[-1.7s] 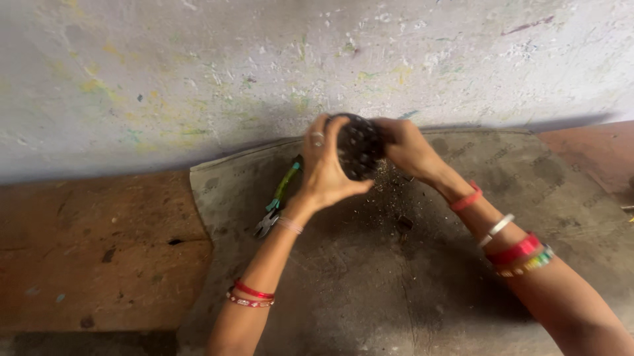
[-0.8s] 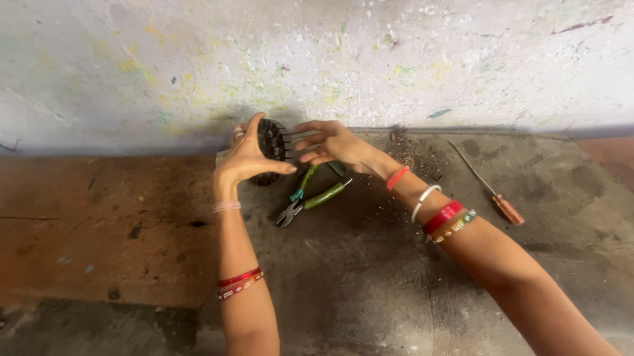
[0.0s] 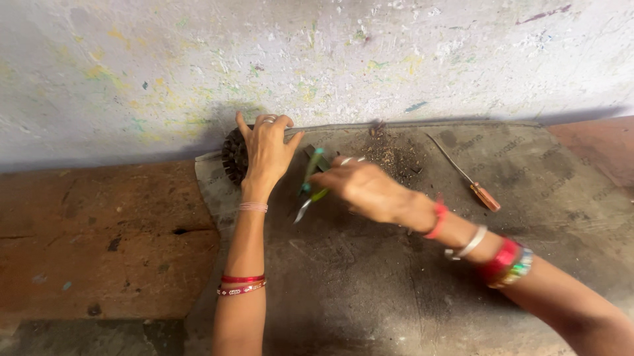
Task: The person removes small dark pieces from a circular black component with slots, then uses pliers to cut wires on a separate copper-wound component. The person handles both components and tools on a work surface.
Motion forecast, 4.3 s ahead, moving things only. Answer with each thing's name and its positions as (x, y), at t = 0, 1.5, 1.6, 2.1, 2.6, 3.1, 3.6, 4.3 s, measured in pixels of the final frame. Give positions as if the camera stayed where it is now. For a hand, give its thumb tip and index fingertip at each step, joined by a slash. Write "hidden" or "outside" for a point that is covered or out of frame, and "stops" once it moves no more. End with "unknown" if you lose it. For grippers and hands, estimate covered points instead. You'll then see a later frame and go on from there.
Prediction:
black slotted circular component: (244, 156) (258, 160) stops
green-handled cutting pliers: (315, 180) (457, 157) (457, 157) (457, 157) (457, 157) (457, 157) (461, 156) (451, 130)
copper-wound stator: hidden hidden hidden (436, 125) (368, 152) (361, 158) (359, 155) (365, 157)
yellow wire with sleeve: hidden hidden hidden hidden (370, 195) (357, 198) stops
left hand: (300, 135)/(291, 127) (320, 132)/(316, 122) (323, 132)/(318, 121) (380, 186)/(371, 125) (375, 177)/(368, 133) (358, 153)/(359, 139) (349, 137)/(346, 136) (362, 137)/(361, 133)

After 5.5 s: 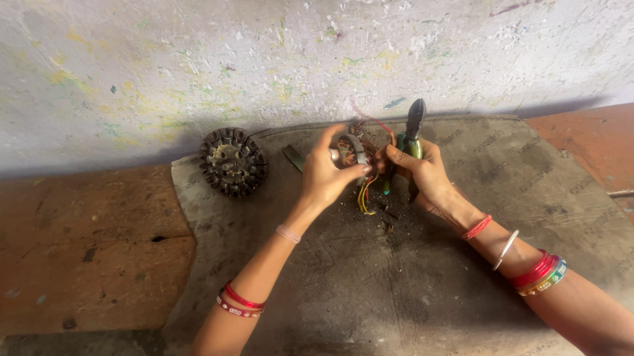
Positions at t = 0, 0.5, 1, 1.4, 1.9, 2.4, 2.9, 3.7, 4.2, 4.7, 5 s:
green-handled cutting pliers: (410, 143) (431, 134) (508, 107) (458, 129) (429, 140) (433, 136) (445, 132) (462, 124) (381, 140) stops
copper-wound stator: (357, 154) (337, 153) (339, 151) (332, 150) (325, 152) (330, 149) (335, 157) (342, 160) (358, 161) stops
orange-handled screwdriver: (446, 191) (446, 191) (446, 191) (446, 191) (446, 191) (446, 191) (446, 191) (446, 191) (461, 174) (455, 174) (455, 174)
tan wire sleeve piece: (381, 127) (442, 109) (509, 90) (445, 114) (385, 165) stops
yellow wire with sleeve: (361, 199) (333, 191) (328, 188) (319, 194) (314, 207) (316, 186) (315, 175) (321, 176) (334, 173) (332, 177) (335, 178)
red wire: (359, 111) (383, 149) (388, 160) (370, 157) (352, 164) (321, 160) (292, 166) (288, 174) (304, 170) (303, 175) (304, 176)
left hand: (365, 165)/(344, 127) (337, 147)/(325, 127) (332, 142)/(326, 123) (340, 159)/(337, 134) (333, 160)/(331, 142) (316, 132)/(318, 131) (317, 133)/(320, 134) (321, 138)/(321, 137) (336, 134)/(335, 131) (339, 137)/(337, 136) (342, 137)/(341, 136)
right hand: (391, 148)/(387, 148) (414, 130)/(413, 134) (494, 95)/(490, 99) (451, 115)/(431, 118) (420, 136)/(403, 137) (425, 130)/(408, 131) (458, 108)/(432, 119) (455, 120)/(453, 110) (408, 139)/(394, 123) (406, 145)/(392, 119) (397, 140)/(395, 127)

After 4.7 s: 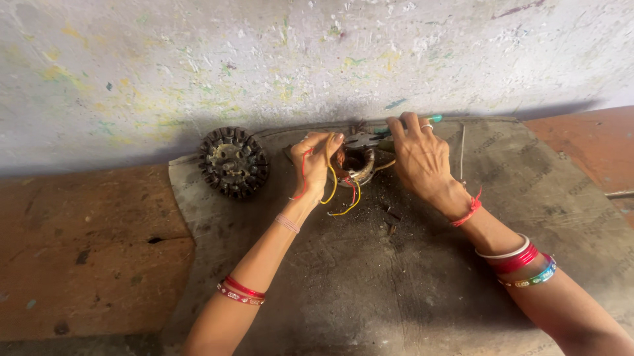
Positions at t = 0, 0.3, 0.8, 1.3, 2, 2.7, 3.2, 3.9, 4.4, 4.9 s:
green-handled cutting pliers: (384, 139) (382, 141) (380, 146) (388, 142) (421, 118) (403, 120) (358, 148) (353, 148) (361, 142) (401, 134)
yellow wire with sleeve: (334, 179) (337, 180) (332, 181) (313, 171) (265, 173) (289, 211) stops
red wire: (304, 176) (305, 178) (299, 180) (271, 166) (277, 162) hidden hidden hidden (306, 179) (283, 214)
left hand: (341, 139)/(339, 137) (344, 138)/(343, 137) (337, 138)/(336, 135) (321, 131)/(322, 133) (246, 160)/(236, 161) (319, 169)/(316, 168) (318, 158)/(312, 157) (317, 159)/(312, 156) (315, 147)/(311, 149) (302, 160)/(291, 164)
right hand: (408, 146)/(394, 120) (399, 141)/(397, 128) (381, 146)/(396, 139) (392, 146)/(393, 134) (400, 144)/(407, 131) (400, 142)/(399, 127) (393, 146)/(363, 118) (373, 130)/(376, 122) (376, 138)/(376, 126) (422, 126)/(416, 110)

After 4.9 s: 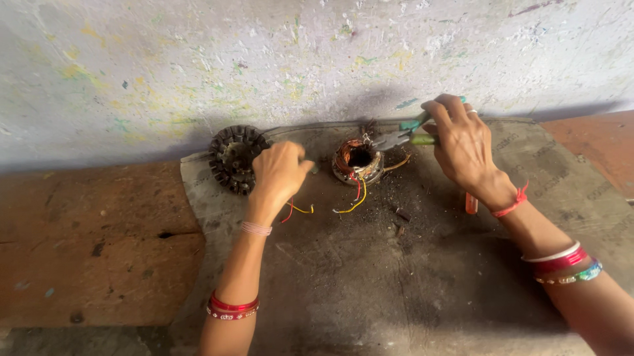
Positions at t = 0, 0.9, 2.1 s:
green-handled cutting pliers: (411, 133) (392, 161) (423, 155)
red wire: (289, 212) hidden (290, 187)
left hand: (309, 158)/(298, 162) (347, 179)/(340, 193) (369, 169)/(346, 128)
right hand: (432, 125)/(427, 109) (427, 148)/(407, 119) (420, 162)/(428, 121)

